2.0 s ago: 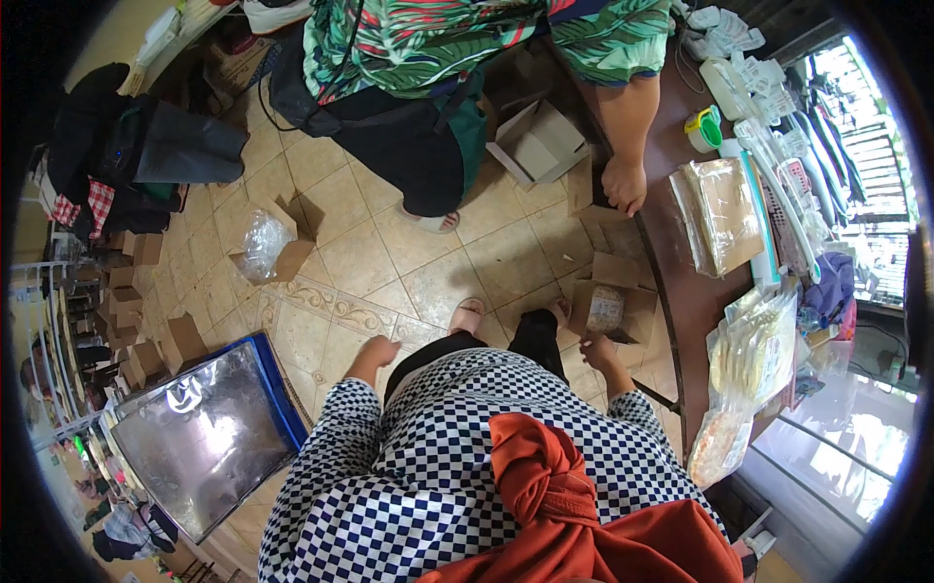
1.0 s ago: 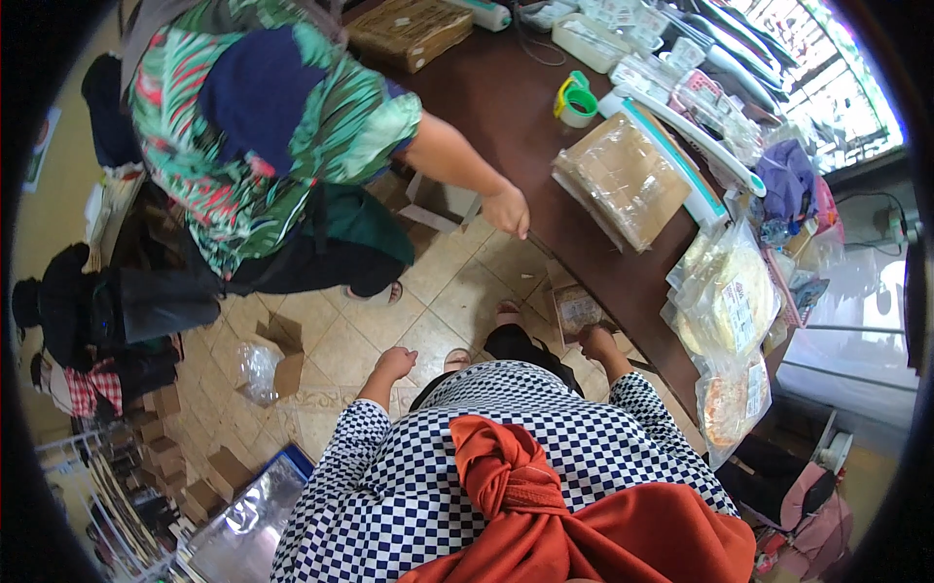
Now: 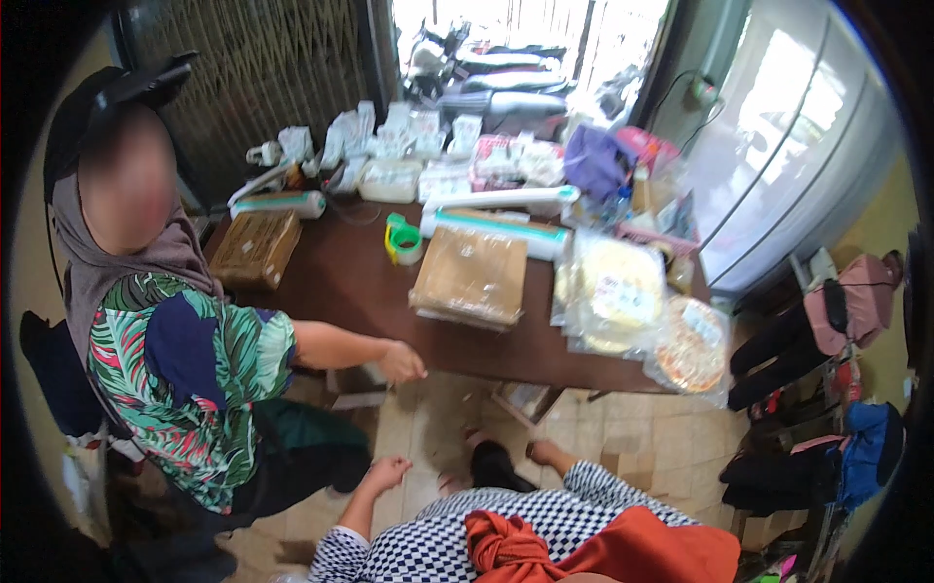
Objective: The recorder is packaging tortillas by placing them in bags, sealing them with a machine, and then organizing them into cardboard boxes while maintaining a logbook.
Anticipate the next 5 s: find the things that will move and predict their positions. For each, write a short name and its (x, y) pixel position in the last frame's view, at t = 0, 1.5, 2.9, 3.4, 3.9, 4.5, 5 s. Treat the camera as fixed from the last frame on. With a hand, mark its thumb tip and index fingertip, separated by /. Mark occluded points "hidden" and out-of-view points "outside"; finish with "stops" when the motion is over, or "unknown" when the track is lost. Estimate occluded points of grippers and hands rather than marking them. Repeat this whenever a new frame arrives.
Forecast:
cardboard box with flaps: (358, 385) (358, 385) (358, 385) (358, 385) (334, 378) (370, 416) (332, 430)
left hand: (409, 460)/(404, 465) (380, 521)/(374, 522) (358, 439)/(349, 434) (403, 405)/(402, 409) (373, 397)/(377, 404) (380, 494)/(388, 491) (310, 500)/(320, 487)
right hand: (526, 454)/(528, 454) (487, 460)/(492, 462) (542, 492)/(539, 466) (548, 473)/(550, 445) (521, 470)/(525, 443) (451, 426)/(445, 401) (456, 442)/(437, 432)

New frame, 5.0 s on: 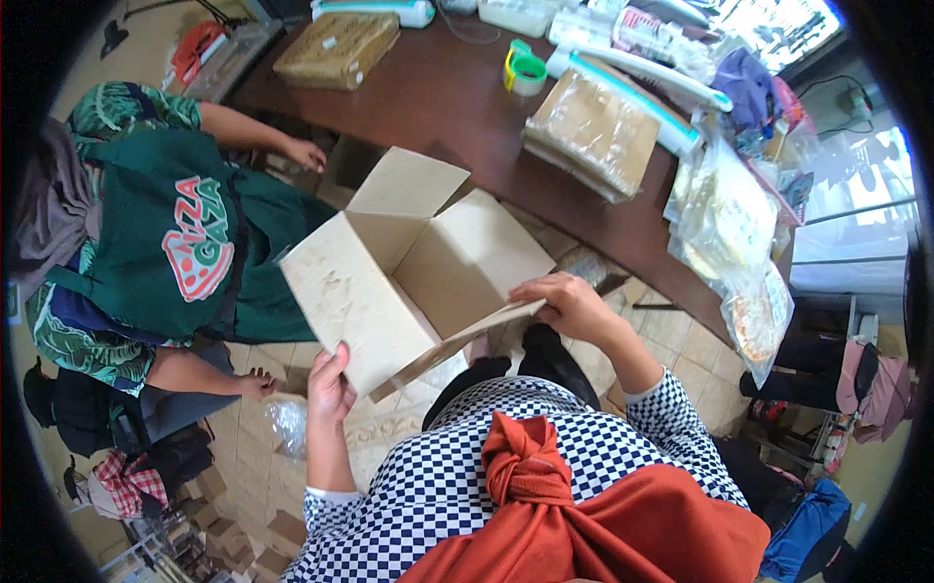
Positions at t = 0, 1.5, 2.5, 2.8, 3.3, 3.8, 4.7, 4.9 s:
cardboard box with flaps: (423, 277) (587, 75) (610, 67) (610, 67) (610, 67) (621, 56) (442, 100) (439, 98)
left hand: (338, 348)/(353, 330) (367, 252)/(368, 260) (392, 304)/(405, 290) (368, 292)/(383, 276) (429, 244)/(456, 228) (582, 118)/(591, 84) (481, 164)/(464, 141) (425, 151)/(390, 119)
right hand: (537, 313)/(521, 295) (717, 112)/(694, 92) (440, 292)/(429, 286) (409, 341)/(386, 329) (474, 280)/(459, 260) (599, 249)/(598, 246) (547, 266)/(540, 262) (549, 262)/(543, 259)

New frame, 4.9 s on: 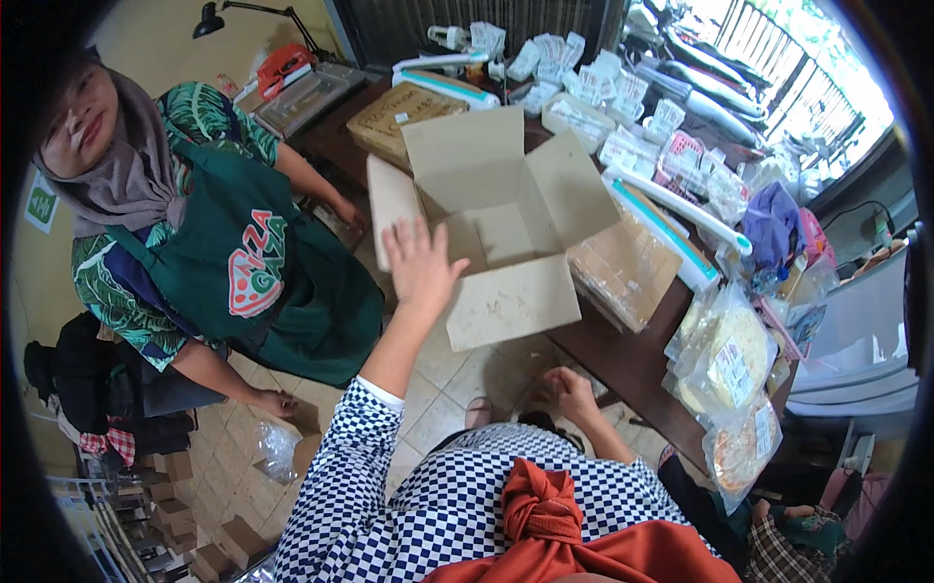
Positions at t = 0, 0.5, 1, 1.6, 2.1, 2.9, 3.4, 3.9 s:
cardboard box with flaps: (492, 222) (473, 243) (480, 234) (495, 217) stops
bagged round flatbread with label: (730, 357) (730, 357) (730, 357) (730, 357) (730, 357) (727, 344) (730, 239) (472, 189)
left hand: (469, 265)/(446, 228) (436, 264)/(416, 242) (438, 254)/(406, 231) (474, 354)/(463, 329) (497, 394)/(497, 378) (599, 356)/(600, 347) (618, 258)/(647, 287) (422, 155)/(437, 173)
right hand: (554, 380)/(549, 376) (543, 313)/(544, 301) (555, 235)/(557, 230) (548, 360)/(548, 354) (704, 403)/(698, 401) (742, 391)/(738, 395) (778, 163)/(769, 167) (552, 207)/(553, 212)

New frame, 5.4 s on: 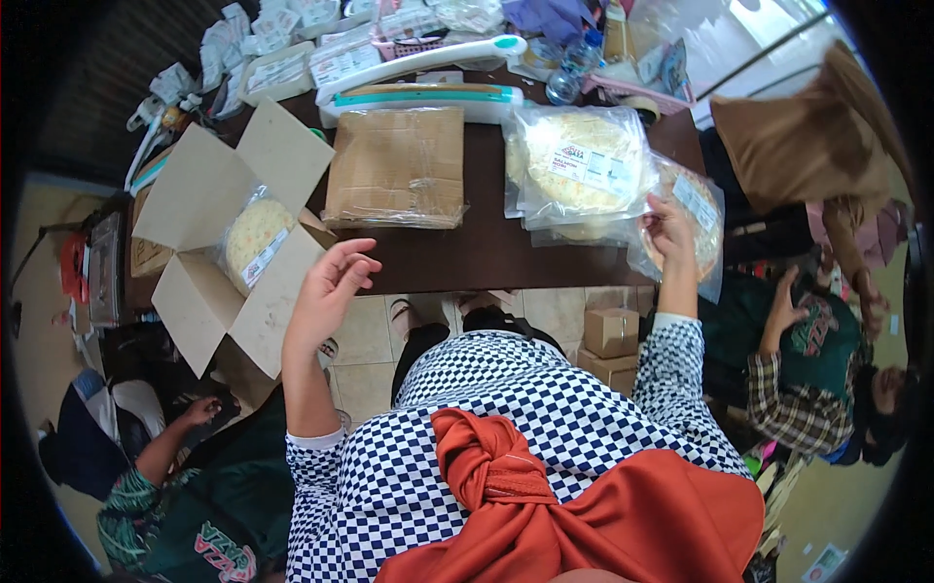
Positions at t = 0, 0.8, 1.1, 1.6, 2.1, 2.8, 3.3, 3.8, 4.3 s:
bagged round flatbread with label: (581, 163) (181, 261) (241, 267) (233, 267) (228, 290) (228, 290) hidden hidden hidden
bagged round flatbread with label: hidden (589, 166) (589, 166) (589, 166) (603, 166) (558, 242) (170, 276) (237, 253) (236, 247)
left hand: (365, 263)/(374, 243) (155, 281)/(183, 269) (223, 262)/(186, 267) (236, 283)/(209, 255) (447, 277)/(437, 242) (377, 304)/(416, 284) (150, 284)/(171, 277) (264, 268)/(226, 235) (242, 257)/(210, 230)
right hand: (647, 194)/(645, 195) (253, 174)/(260, 173) (290, 231)/(297, 230) (670, 202)/(674, 204) (643, 209)/(645, 211) outside (235, 205)/(244, 207) (532, 152)/(543, 157) (649, 249)/(652, 255)

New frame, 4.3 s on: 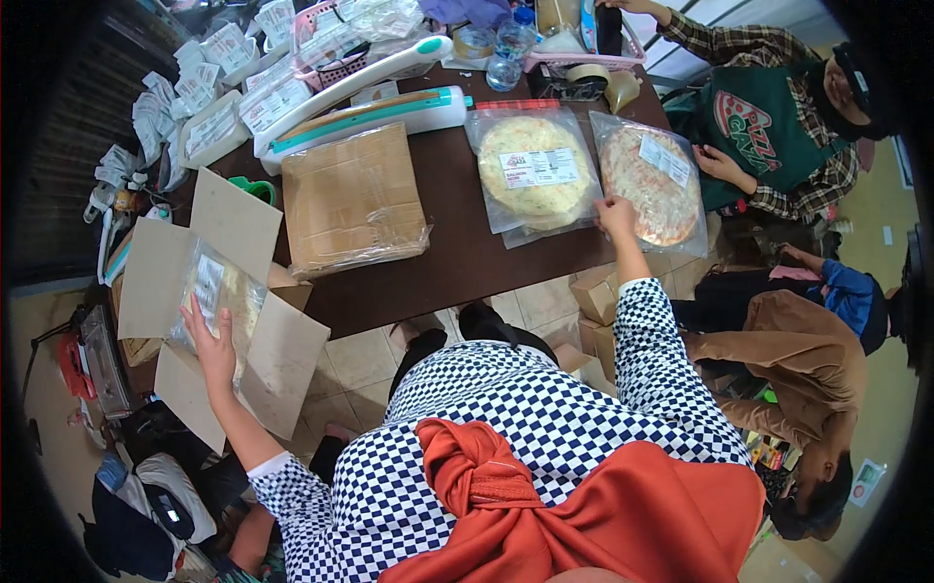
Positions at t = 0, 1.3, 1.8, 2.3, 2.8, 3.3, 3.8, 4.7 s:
cardboard box with flaps: (222, 306) (222, 306) (222, 306) (222, 306) (204, 316) (225, 318) (221, 320) (227, 313)
bagged round flatbread with label: (534, 171) (275, 250) (206, 308) (206, 311) hidden hidden hidden hidden
green and yellow tape dispenser: (254, 191) (254, 191) (254, 191) (254, 191) (254, 191) (254, 191) (254, 191) (197, 251)
left hand: (230, 310)/(195, 294) (233, 346)/(244, 333) (229, 364)/(231, 373) (215, 333)/(183, 328) (228, 316)/(203, 297) (234, 324)/(218, 307) (259, 325)/(224, 316) (260, 319)/(228, 292)
right hand: (599, 203)/(603, 207) (406, 144)/(362, 178) (214, 236)/(208, 205) (214, 252)/(201, 233) (237, 286)/(221, 285) (176, 267)/(185, 253) (222, 269)/(207, 254) (222, 255)/(187, 223)

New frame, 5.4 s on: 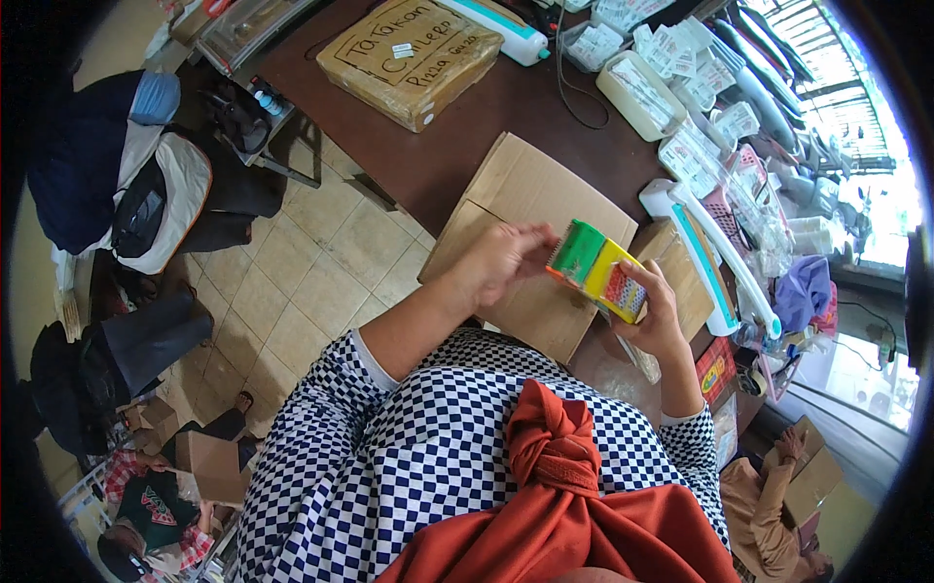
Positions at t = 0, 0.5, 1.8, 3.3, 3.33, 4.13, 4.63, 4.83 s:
cardboard box with flaps: (528, 245) (525, 246) (526, 251) (530, 252) (548, 256) (565, 263) stops
green and yellow tape dispenser: (597, 271) (642, 262) (563, 255) (675, 330) (691, 334) (695, 396) stops
left hand: (534, 214)/(548, 227) (548, 264)/(556, 222) (429, 168)/(428, 182) (513, 211)/(506, 164) (544, 245)/(556, 198) (655, 353)/(682, 332) (694, 394)/(703, 348) (686, 372)/(693, 336)
right hand: (622, 314)/(629, 263) (649, 308)/(671, 245) (594, 301)/(585, 233) (651, 344)/(665, 320) (664, 354)/(686, 335) (667, 404)/(664, 404) (674, 397)/(680, 392) (666, 387)/(671, 388)

